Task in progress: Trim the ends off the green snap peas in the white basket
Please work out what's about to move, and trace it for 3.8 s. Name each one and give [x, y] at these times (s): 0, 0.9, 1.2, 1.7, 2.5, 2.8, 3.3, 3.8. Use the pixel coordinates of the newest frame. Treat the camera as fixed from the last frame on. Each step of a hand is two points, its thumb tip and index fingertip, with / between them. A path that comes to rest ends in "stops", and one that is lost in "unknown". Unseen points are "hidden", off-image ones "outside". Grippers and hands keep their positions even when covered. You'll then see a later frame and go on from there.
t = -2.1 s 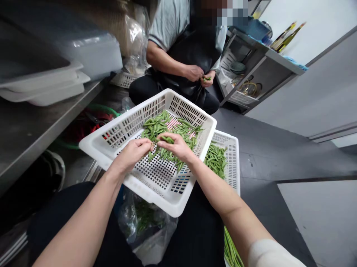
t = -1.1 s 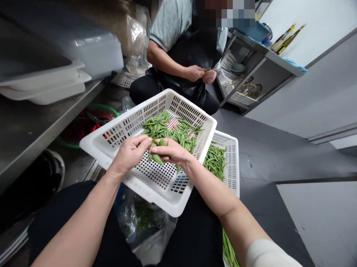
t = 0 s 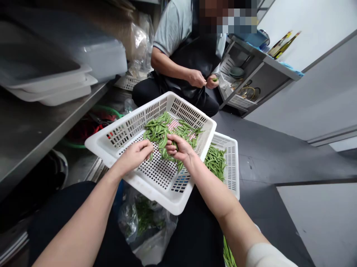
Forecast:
handful of green snap peas: [173, 144] [165, 147] [170, 148] [161, 149] [159, 149] [158, 149] [166, 151] [170, 149]
left hand: [155, 147]/[149, 156] [159, 156]/[154, 163] [141, 141]/[141, 145] [157, 144]/[150, 153] [134, 137]/[136, 134] [139, 145]/[136, 151] [159, 153]/[154, 160] [142, 142]/[141, 147]
right hand: [163, 136]/[170, 139] [158, 140]/[162, 143] [161, 143]/[166, 146] [151, 156]/[160, 155] [148, 154]/[149, 151] [149, 146]/[153, 146] [157, 142]/[163, 144] [163, 152]/[165, 149]

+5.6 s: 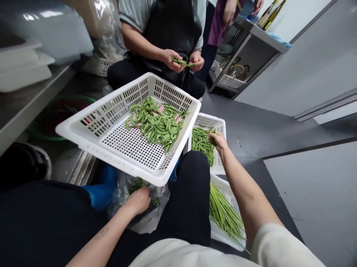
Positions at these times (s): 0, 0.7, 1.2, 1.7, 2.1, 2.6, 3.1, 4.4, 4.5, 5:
green snap pea pod: hidden hidden [138, 129] [140, 129] [157, 117] [145, 134] [145, 115] hidden hidden hidden
green snap pea pod: hidden hidden [132, 151] [132, 151] [132, 151] [132, 151] [132, 151] [135, 129] [137, 123] [142, 130]
left hand: [150, 198]/[152, 195] [145, 206]/[149, 205] [139, 131]/[134, 139] [136, 130]/[135, 138] [132, 136]/[131, 144] [133, 132]/[119, 140] [111, 118]/[112, 127] [127, 128]/[125, 134] [127, 129]/[125, 134] [135, 131]/[132, 139]
right hand: [208, 134]/[210, 132] [165, 141]/[163, 142] [137, 132]/[136, 131] [141, 132]/[139, 132] [151, 111]/[155, 114] [141, 113]/[144, 134] [142, 104]/[142, 109] [127, 130]/[132, 132] [130, 121]/[136, 125] [140, 110]/[149, 116]

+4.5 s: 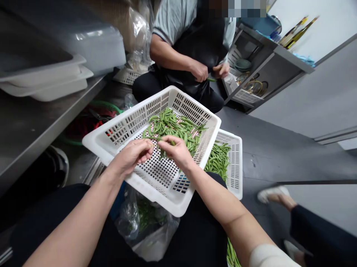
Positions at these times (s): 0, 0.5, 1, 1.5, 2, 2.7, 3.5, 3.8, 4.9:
green snap pea pod: [161, 139] [166, 148] [171, 157] hidden hidden hidden hidden hidden hidden
green snap pea pod: hidden hidden hidden hidden [165, 143] [168, 130] [170, 144] [164, 153] hidden
left hand: [153, 149]/[151, 154] [161, 152]/[156, 159] [158, 143]/[150, 154] [144, 139]/[145, 139] [150, 147]/[148, 154] [151, 148]/[149, 154] [162, 149]/[150, 158] [158, 139]/[148, 148] [143, 144]/[142, 151]
right hand: [157, 141]/[161, 143] [168, 129]/[174, 135] [155, 148]/[162, 152] [165, 144]/[163, 145] [159, 148]/[161, 146] [166, 132]/[168, 133] [171, 121]/[168, 142] [148, 145]/[158, 148] [155, 146]/[159, 145]

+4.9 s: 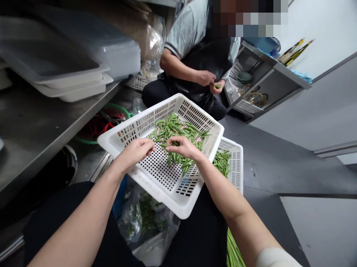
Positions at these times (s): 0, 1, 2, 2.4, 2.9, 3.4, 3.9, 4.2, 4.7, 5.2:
handful of green snap peas: [172, 145] [184, 148] [179, 131] [174, 141] [168, 154] [168, 148] [178, 138] [185, 144] [176, 152] hidden
bunch of pea ends and strings: hidden [158, 152] [143, 138] [136, 135] hidden hidden hidden hidden hidden [132, 134]
left hand: [155, 145]/[154, 152] [165, 146]/[165, 153] [152, 134]/[147, 140] [139, 132]/[141, 131] [162, 144]/[152, 153] [165, 146]/[160, 153] [163, 149]/[161, 152] [167, 149]/[164, 154] [173, 152]/[162, 159] [139, 128]/[138, 130]
right hand: [164, 149]/[167, 148] [175, 135]/[180, 138] [170, 122]/[173, 128] [155, 140]/[154, 139] [163, 155]/[165, 154] [167, 149]/[169, 153] [176, 134]/[174, 138] [180, 132]/[176, 135] [169, 138]/[172, 152] unknown

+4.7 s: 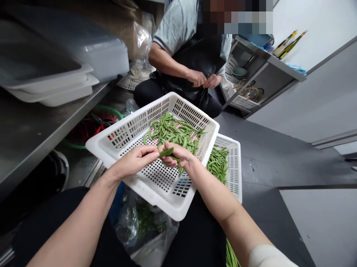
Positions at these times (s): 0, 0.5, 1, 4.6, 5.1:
left hand: [162, 154]/[151, 162] [125, 130]/[124, 132] [125, 133]/[126, 139] [180, 178]/[178, 177] unknown

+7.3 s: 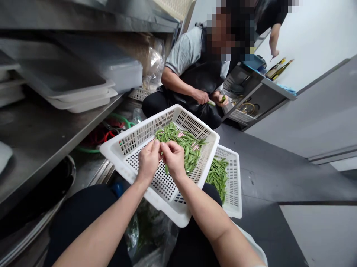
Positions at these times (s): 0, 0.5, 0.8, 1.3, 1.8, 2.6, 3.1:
green snap pea pod: hidden hidden hidden [172, 148] [174, 159] [177, 158] hidden
left hand: [158, 141]/[159, 153] [168, 151]/[167, 162] [154, 147]/[156, 144] [167, 154]/[162, 159] [170, 160]/[170, 166] [157, 148]/[155, 153] [174, 156]/[170, 166]
right hand: [161, 142]/[163, 152] [173, 135]/[172, 139] [169, 163]/[167, 163] [171, 152]/[176, 153] [171, 151]/[175, 154] [181, 163]/[176, 157] [170, 166]/[174, 167]

